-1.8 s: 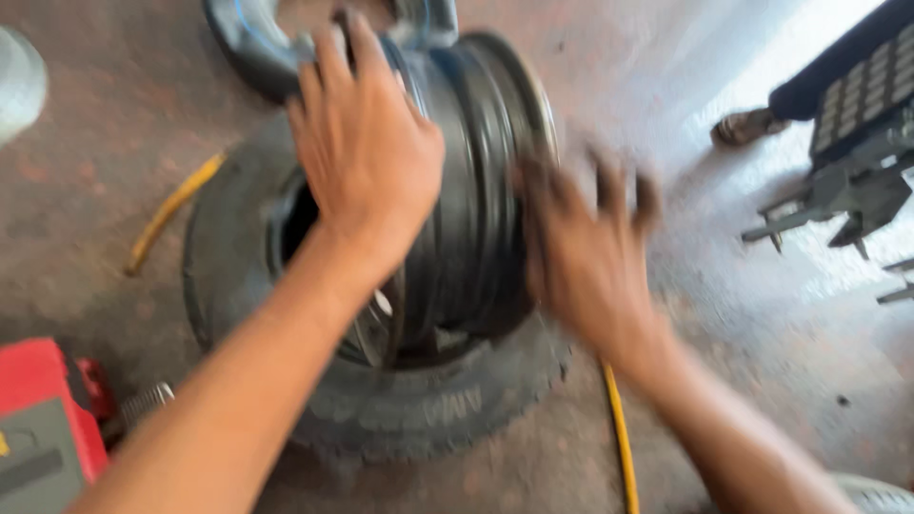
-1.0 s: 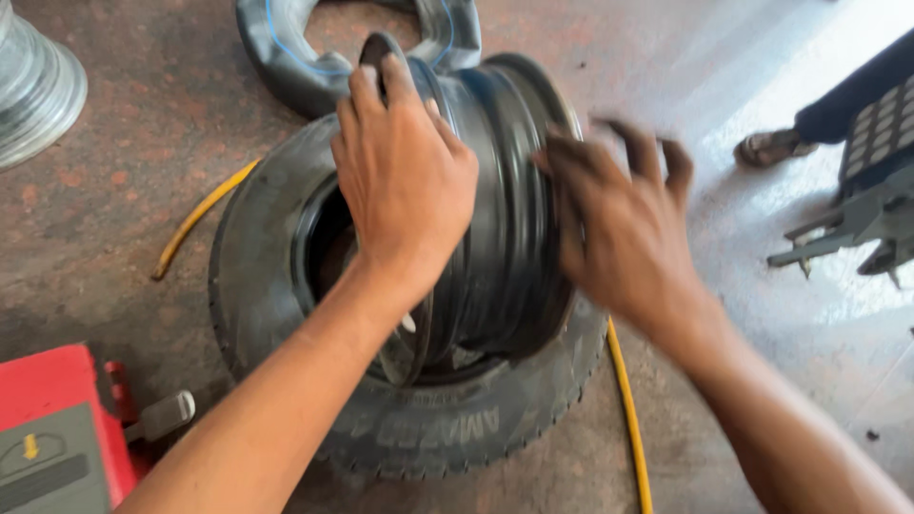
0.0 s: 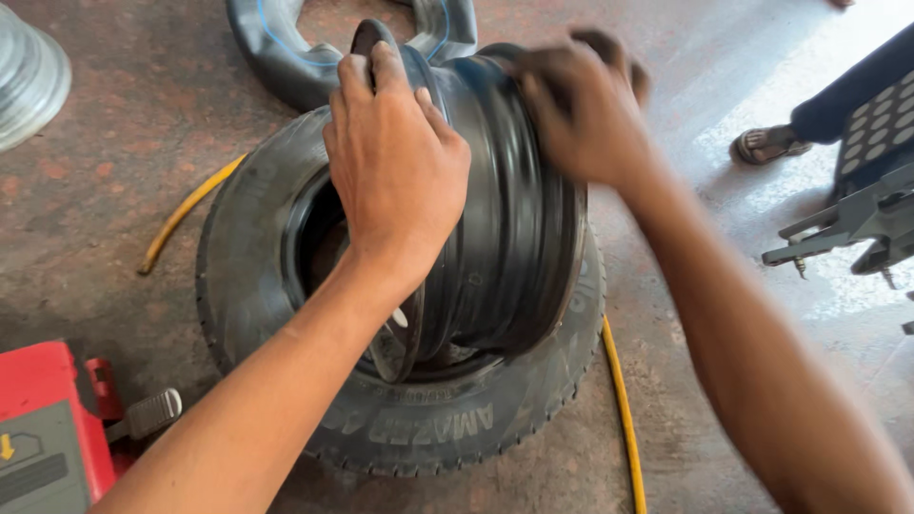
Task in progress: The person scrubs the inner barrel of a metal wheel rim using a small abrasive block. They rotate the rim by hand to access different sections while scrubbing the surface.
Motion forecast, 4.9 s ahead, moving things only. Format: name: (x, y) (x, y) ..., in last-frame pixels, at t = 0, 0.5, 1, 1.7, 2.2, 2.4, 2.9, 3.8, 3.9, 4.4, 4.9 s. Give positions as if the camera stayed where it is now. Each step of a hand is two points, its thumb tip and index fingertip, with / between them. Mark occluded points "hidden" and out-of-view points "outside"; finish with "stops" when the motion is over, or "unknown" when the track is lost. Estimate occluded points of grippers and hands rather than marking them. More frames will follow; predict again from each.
black steel wheel rim: (474, 207) (474, 206) (466, 206) (450, 190) (456, 193) (451, 200) (453, 196) (444, 179) (446, 186) (452, 189) (453, 184)
small brown abrasive block: (517, 71) (532, 150) (546, 228) (526, 289) (539, 178) (534, 175) (512, 80) (555, 146) (564, 160) (542, 76) (557, 115)
left hand: (423, 89)/(375, 32) (422, 100)/(369, 39) (430, 95)/(376, 32) (435, 223)/(390, 185) (429, 93)/(391, 94) (430, 117)/(390, 115) (436, 117)/(389, 106) (453, 136)/(375, 42) (457, 142)/(377, 47) (451, 144)/(380, 54) (457, 141)/(376, 43)
right hand: (528, 72)/(512, 61) (541, 88)/(502, 55) (566, 264)/(549, 186) (527, 321)/(536, 269) (556, 202)/(546, 152) (556, 218)/(536, 164) (560, 120)/(523, 80) (588, 147)/(554, 140) (595, 162)/(554, 146) (584, 93)/(547, 91) (587, 115)/(550, 105)

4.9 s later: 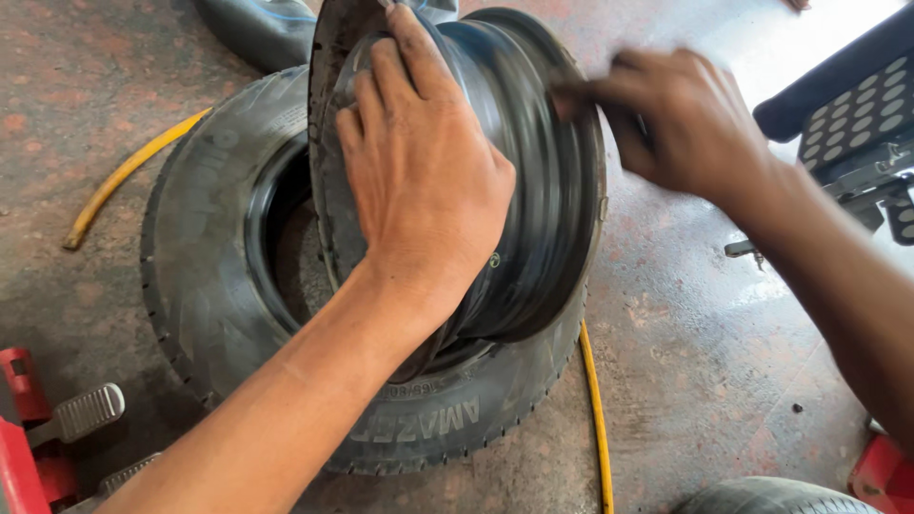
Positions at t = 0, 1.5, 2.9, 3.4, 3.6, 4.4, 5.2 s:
black steel wheel rim: (460, 174) (460, 179) (455, 176) (453, 177) (445, 190) (456, 181) (455, 190)
small brown abrasive block: (567, 103) (574, 123) (536, 35) (584, 170) (592, 342) (592, 260) (561, 123)
left hand: (463, 125)/(381, 1) (452, 118)/outside (455, 125)/(379, 6) (446, 104)/(397, 21) (435, 107)/(369, 20) (433, 126)/(401, 158) (417, 61)/(373, 18)
right hand: (599, 105)/(561, 91) (598, 120)/(568, 111) (580, 99)/(560, 82) (626, 187)/(574, 181) (625, 360)/(600, 334) (604, 240)/(602, 217) (565, 148)/(554, 139)

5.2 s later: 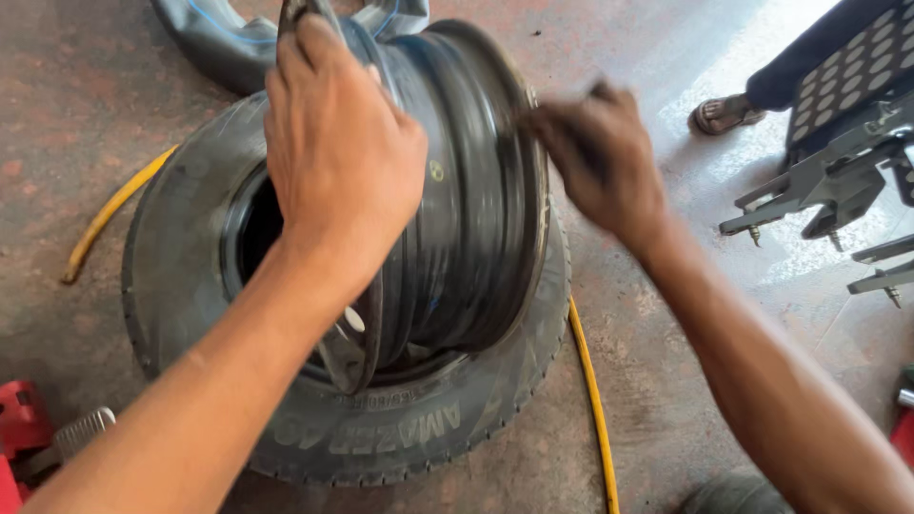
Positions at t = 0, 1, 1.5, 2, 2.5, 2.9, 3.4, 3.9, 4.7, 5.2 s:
black steel wheel rim: (426, 197) (428, 194) (421, 189) (423, 181) (430, 198) (419, 192) (419, 197) (409, 186) (418, 175) (418, 192)
small brown abrasive block: (528, 123) (522, 170) (526, 164) (525, 119) (524, 193) (511, 89) (505, 81) (518, 229) (559, 296) (503, 257)
left hand: (376, 79)/(330, 45) (371, 75)/(320, 28) (360, 70)/(308, 17) (353, 69)/(326, 37) (378, 80)/(329, 32) (385, 92)/(341, 44) (400, 94)/(348, 41) (402, 82)/(353, 36) (410, 266)/(365, 240) (383, 142)/(349, 146)
right hand: (535, 147)/(524, 139) (530, 149)/(520, 141) (540, 163)/(532, 155) (539, 149)/(528, 148) (532, 205)/(529, 186) (528, 122)/(508, 76) (533, 109)/(497, 51) (530, 247)/(516, 191) (572, 289)/(572, 260) (512, 279)/(516, 244)

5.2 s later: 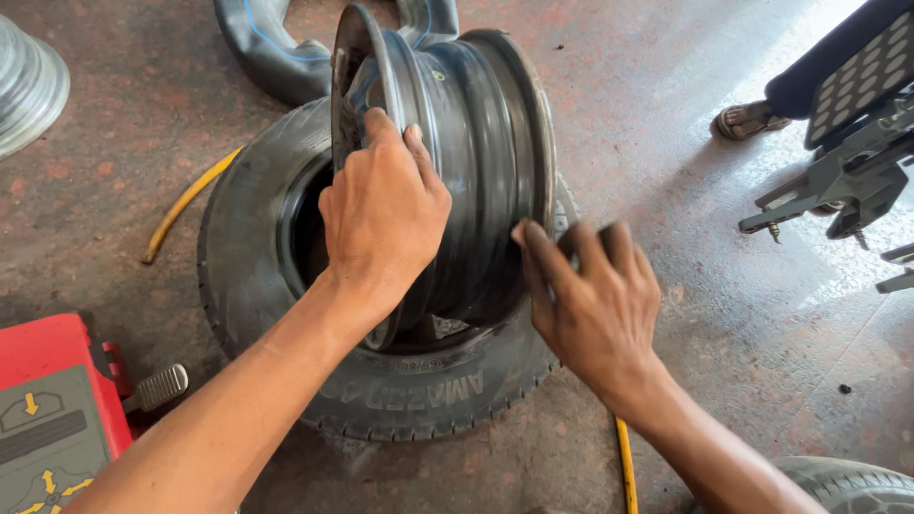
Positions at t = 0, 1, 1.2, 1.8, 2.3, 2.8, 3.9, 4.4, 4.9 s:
small brown abrasive block: (520, 234) (523, 127) (516, 51) (531, 111) (527, 100) (522, 88) (535, 130) (519, 100) (536, 172)
left hand: (417, 129)/(387, 134) (414, 126)/(362, 47) (415, 125)/(365, 47) (422, 134)/(371, 58) (428, 129)/(375, 56) (421, 126)/(368, 54) (416, 109)/(361, 53) (415, 119)/(363, 63) (412, 117)/(353, 46)
right hand: (527, 255)/(532, 223) (531, 146)/(531, 120) (530, 63)/(540, 60) (537, 132)/(537, 110) (555, 117)/(553, 93) (526, 95)/(529, 90) (542, 168)/(543, 152) (546, 112)/(542, 103) (543, 161)/(536, 145)

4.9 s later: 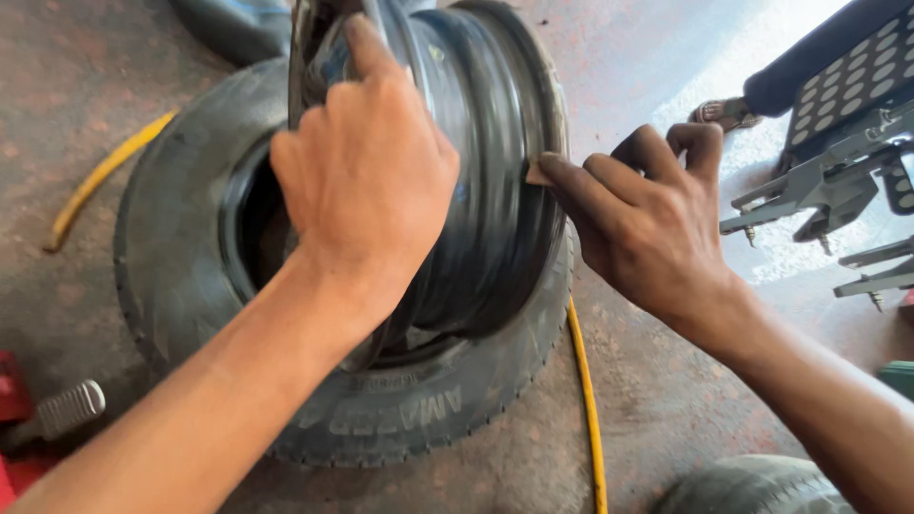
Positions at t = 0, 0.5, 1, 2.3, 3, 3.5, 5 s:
black steel wheel rim: (436, 168) (438, 167) (428, 162) (452, 168) (453, 160) (450, 168) (442, 182)
small brown abrasive block: (538, 173) (532, 67) (533, 128) (537, 76) (544, 106) (545, 121) (526, 154)
left hand: (397, 96)/outside (404, 97)/(372, 54) (402, 95)/(350, 25) (402, 83)/(346, 28) (399, 83)/(339, 25) (401, 76)/(348, 24) (407, 84)/(352, 38)
right hand: (547, 160)/(540, 141) (546, 111)/(552, 98) (546, 133)/(552, 119) (556, 138)/(553, 123) (559, 116)/(553, 96) (567, 141)/(556, 121) (534, 151)/(529, 126)

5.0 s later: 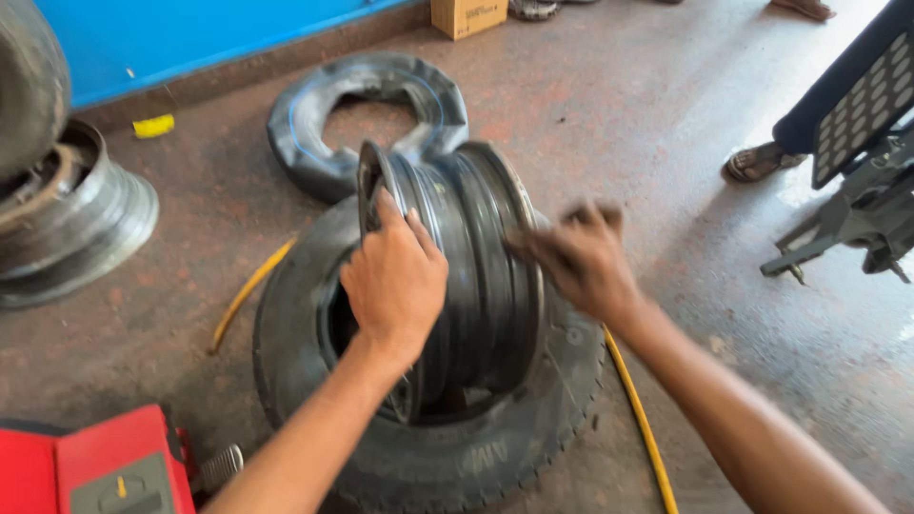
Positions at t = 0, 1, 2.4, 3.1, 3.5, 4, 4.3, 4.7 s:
black steel wheel rim: (451, 274) (450, 270) (447, 248) (443, 259) (446, 254) (458, 256) (464, 266) (462, 256)
small brown abrasive block: (516, 243) (519, 273) (526, 200) (512, 164) (534, 262) (563, 403) (617, 300) (537, 216)
left hand: (416, 218)/(382, 197) (410, 211)/(378, 188) (442, 217)/(420, 225) (447, 239)/(416, 221) (441, 236)/(410, 217) (444, 215)/(394, 173) (417, 152)/(386, 141) (416, 158)/(394, 150)
right hand: (520, 239)/(514, 223) (520, 260)/(512, 245) (532, 207)/(554, 211) (506, 160)/(526, 155) (531, 267)/(540, 260) (568, 400)/(571, 397) (611, 298)/(606, 297) (540, 215)/(549, 200)

